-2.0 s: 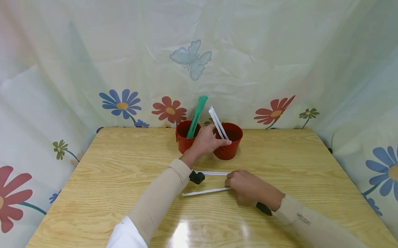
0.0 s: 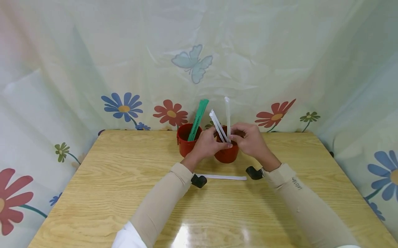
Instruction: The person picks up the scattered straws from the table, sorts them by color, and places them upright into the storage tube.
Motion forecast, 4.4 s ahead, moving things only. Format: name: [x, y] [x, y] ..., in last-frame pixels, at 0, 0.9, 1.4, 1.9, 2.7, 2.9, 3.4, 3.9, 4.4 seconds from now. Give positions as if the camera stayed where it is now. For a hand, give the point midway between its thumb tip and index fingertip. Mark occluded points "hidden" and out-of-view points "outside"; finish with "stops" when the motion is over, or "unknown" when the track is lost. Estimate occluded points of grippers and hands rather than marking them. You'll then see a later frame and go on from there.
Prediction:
white paper-wrapped straw: [228, 121] [224, 130] [219, 138] stops
white paper-wrapped straw: [221, 177] [221, 177] [221, 177] [220, 177] [215, 181] [212, 186] [224, 182] [242, 144] [248, 120]
right hand: [237, 136] [235, 141] [240, 151] [232, 178] [231, 182] [234, 187] [247, 183] [248, 153] [247, 135]

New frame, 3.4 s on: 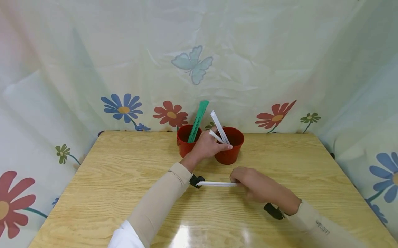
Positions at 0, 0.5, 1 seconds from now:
white paper-wrapped straw: [224, 184] [242, 146] [248, 122]
right hand: [247, 184] [248, 155] [247, 137]

